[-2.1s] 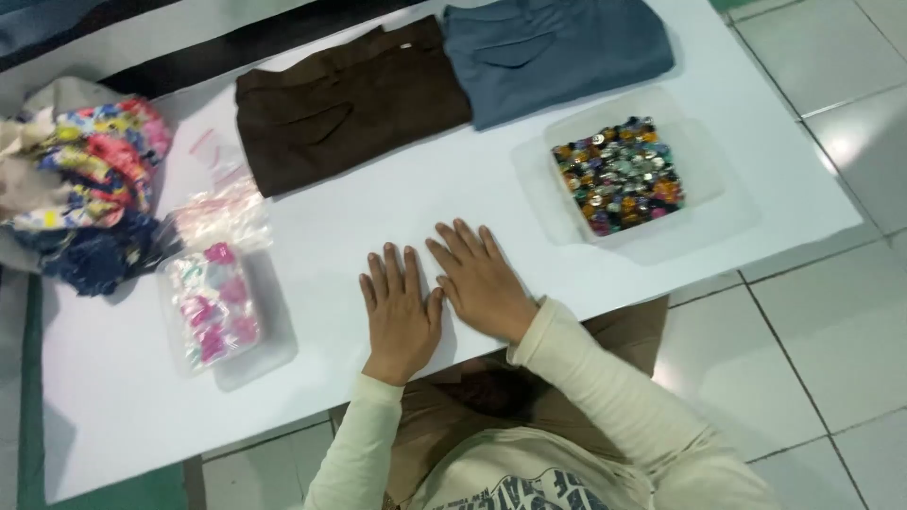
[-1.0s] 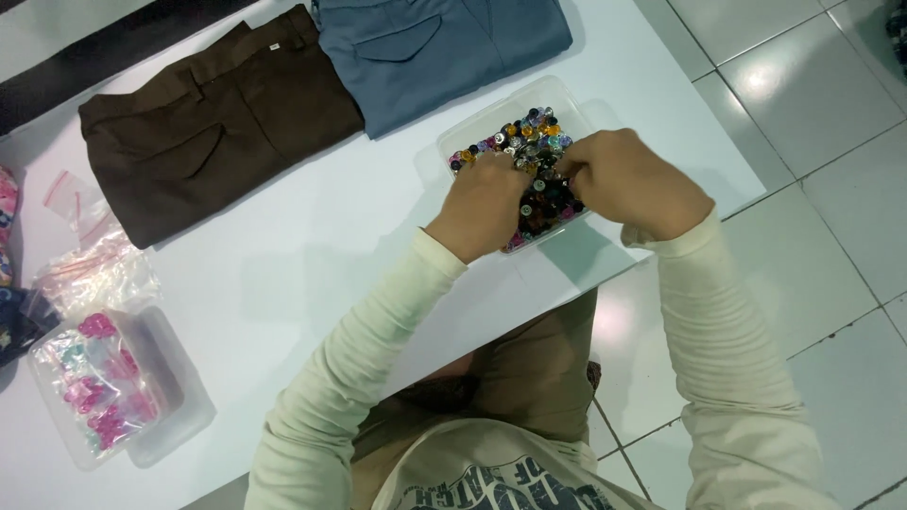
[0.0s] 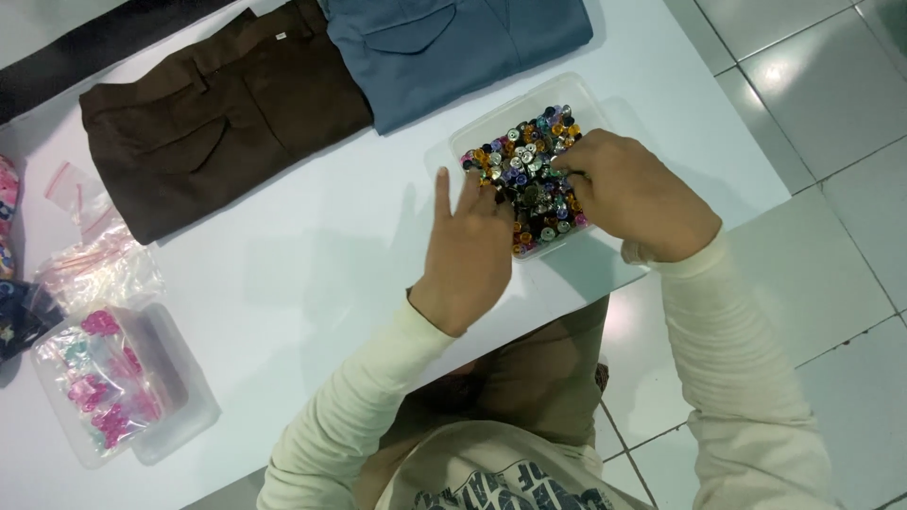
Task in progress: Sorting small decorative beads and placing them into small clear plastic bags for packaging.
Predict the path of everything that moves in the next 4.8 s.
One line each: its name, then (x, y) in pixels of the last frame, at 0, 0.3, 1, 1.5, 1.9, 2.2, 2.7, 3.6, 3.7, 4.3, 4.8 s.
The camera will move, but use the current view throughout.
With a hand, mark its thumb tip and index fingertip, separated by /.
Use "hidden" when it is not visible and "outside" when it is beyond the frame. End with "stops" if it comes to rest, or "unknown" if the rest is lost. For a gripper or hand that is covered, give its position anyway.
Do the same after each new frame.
left hand: (495, 232)/(503, 211) (495, 222)/(497, 211) (568, 197)/(571, 200) (572, 175)/(568, 181) (525, 161)/(531, 158) (501, 192)/(509, 174) (505, 210)/(516, 181) (499, 196)/(507, 172) (501, 184)/(511, 163) (555, 194)/(574, 168) (539, 190)/(551, 174)
right hand: (572, 178)/(559, 166) (551, 216)/(536, 201) (623, 165)/(606, 158) (625, 170)/(609, 160) (581, 191)/(581, 198) (560, 183)/(542, 183) (590, 179)/(556, 174) (535, 147)/(531, 149) (551, 148)/(544, 150) (619, 155)/(611, 168) (593, 168)/(584, 159)

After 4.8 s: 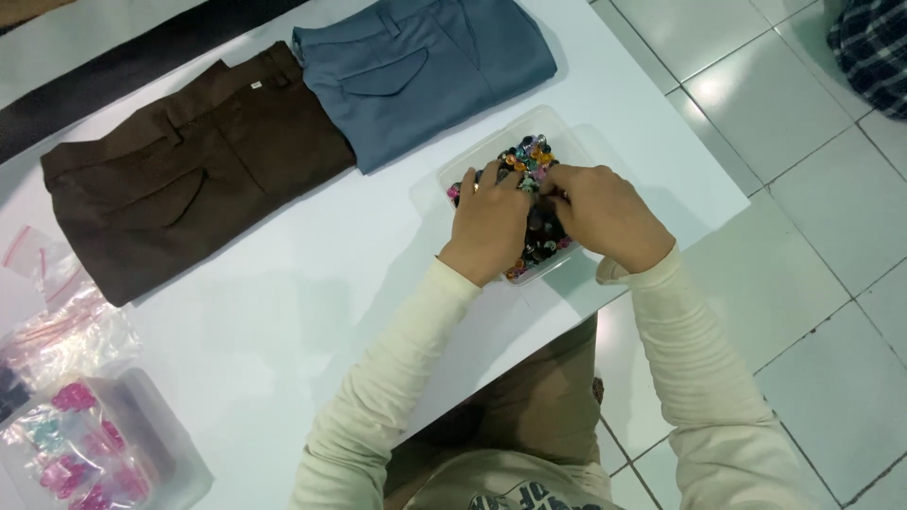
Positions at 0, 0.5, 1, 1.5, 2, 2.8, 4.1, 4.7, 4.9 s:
small pink bead: hidden (445, 213) (269, 268) (258, 265) (271, 257) (281, 264) stops
small pink bead: hidden (473, 209) (287, 254) (268, 258) (273, 253) (289, 256) stops
left hand: (512, 220)/(521, 205) (448, 211)/(454, 197) (274, 270)/(272, 264) (269, 271)/(267, 259) (284, 260)/(275, 252) (326, 312)/(228, 275) (485, 184)/(488, 193) (476, 184)/(477, 191) (471, 182)/(471, 191)
right hand: (560, 198)/(551, 190) (482, 216)/(477, 199) (299, 254)/(294, 248) (284, 255)/(277, 252) (288, 253)/(275, 241) (358, 278)/(342, 241) (551, 188)/(543, 170) (539, 213)/(533, 205) (540, 199)/(534, 199)

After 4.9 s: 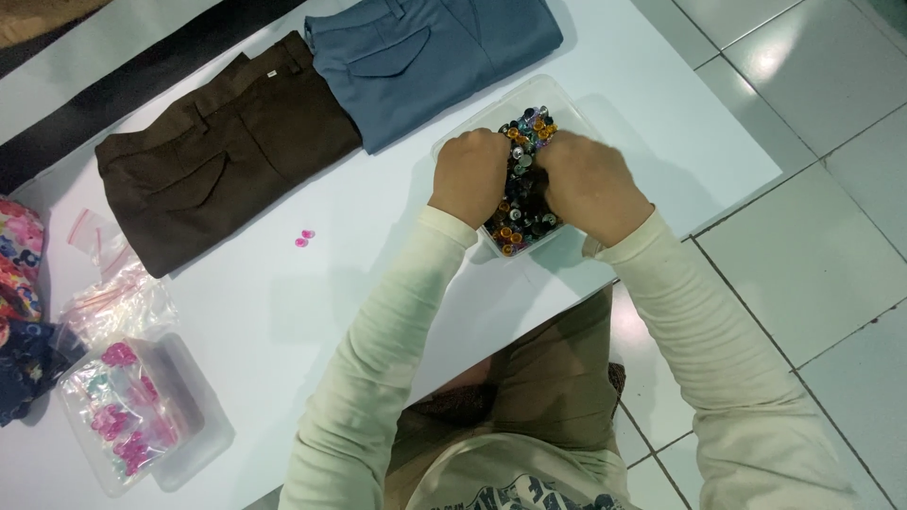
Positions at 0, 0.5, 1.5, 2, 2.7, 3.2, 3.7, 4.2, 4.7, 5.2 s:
small pink bead: hidden hidden hidden hidden hidden hidden hidden (491, 152) (371, 223) (296, 256)
small pink bead: hidden hidden hidden hidden hidden hidden (531, 143) (510, 143) (388, 228) (299, 250)
left hand: (488, 155)/(488, 164) (485, 151)/(489, 144) (490, 200)/(504, 192) (476, 169)/(479, 160) (484, 173)/(488, 163) (478, 173)/(484, 159) (482, 167)/(490, 152) (500, 156)/(504, 142) (383, 225)/(375, 208) (308, 261)/(301, 249)
right hand: (558, 170)/(552, 171) (506, 225)/(519, 212) (568, 181)/(530, 154) (534, 156)/(502, 141) (516, 158)/(511, 161) (526, 159)/(519, 158) (538, 144)/(519, 139) (517, 149)/(508, 140) (390, 230)/(392, 218) (307, 251)/(305, 245)

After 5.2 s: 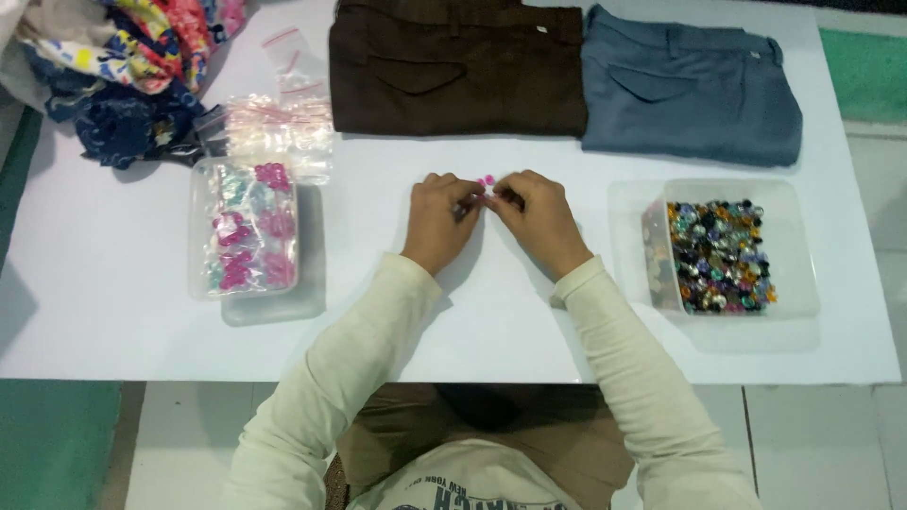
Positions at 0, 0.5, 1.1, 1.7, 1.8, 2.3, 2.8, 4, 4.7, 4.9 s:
left hand: (475, 208)/(482, 195) (484, 203)/(481, 189) (467, 185)/(469, 176) (451, 180)/(466, 181) (451, 178)/(460, 188) (463, 183)/(483, 183) (684, 265)/(723, 270) (762, 223)/(758, 228) (727, 221)/(721, 241) (730, 221)/(722, 240)
right hand: (495, 201)/(497, 195) (498, 203)/(497, 188) (504, 182)/(499, 176) (511, 174)/(508, 181) (516, 179)/(525, 196) (520, 211)/(519, 195) (798, 286)/(786, 293) (799, 283)/(790, 256) (801, 255)/(790, 240) (801, 258)/(795, 236)

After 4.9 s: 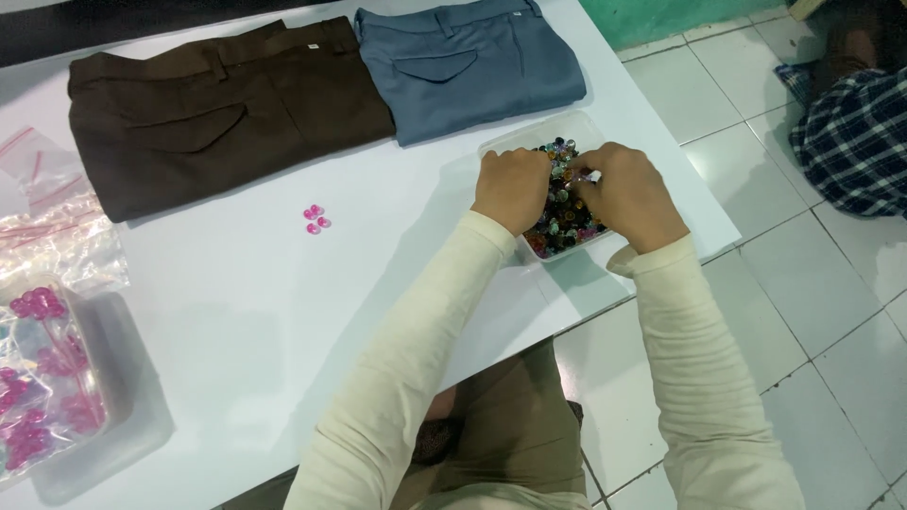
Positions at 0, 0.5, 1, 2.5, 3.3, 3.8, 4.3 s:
small pink bead: hidden hidden hidden hidden hidden (588, 170) (421, 227)
left hand: (529, 174)/(530, 192) (530, 176)/(530, 193) (542, 182)/(543, 188) (520, 208)/(522, 208) (535, 194)/(540, 194) (576, 172)/(580, 163) (390, 245)/(390, 237)
right hand: (585, 183)/(575, 167) (578, 198)/(564, 177) (586, 188)/(573, 167) (583, 224)/(572, 219) (582, 201)/(560, 181) (589, 186)/(579, 165) (423, 233)/(416, 216)

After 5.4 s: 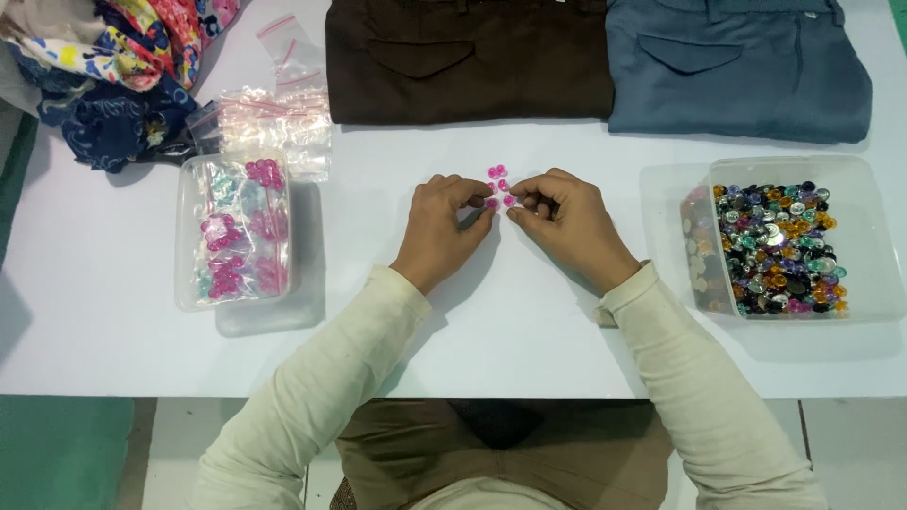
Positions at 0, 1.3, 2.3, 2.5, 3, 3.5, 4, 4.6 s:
small pink bead: (492, 203) hidden (574, 233) stops
small pink bead: (509, 201) (576, 231) stops
left hand: (490, 212)/(492, 196) (534, 245)/(546, 217) (714, 211)/(721, 214) (717, 200)/(722, 206) (717, 218)/(737, 202) (747, 263)/(748, 252) (765, 207)/(775, 196) (773, 282)/(763, 283)
right hand: (517, 215)/(514, 198) (566, 272)/(569, 228) (829, 233)/(788, 211) (828, 245)/(792, 215) (742, 282)/(738, 258) (894, 268)/(853, 236) (713, 244)/(731, 249) (856, 287)/(809, 270)

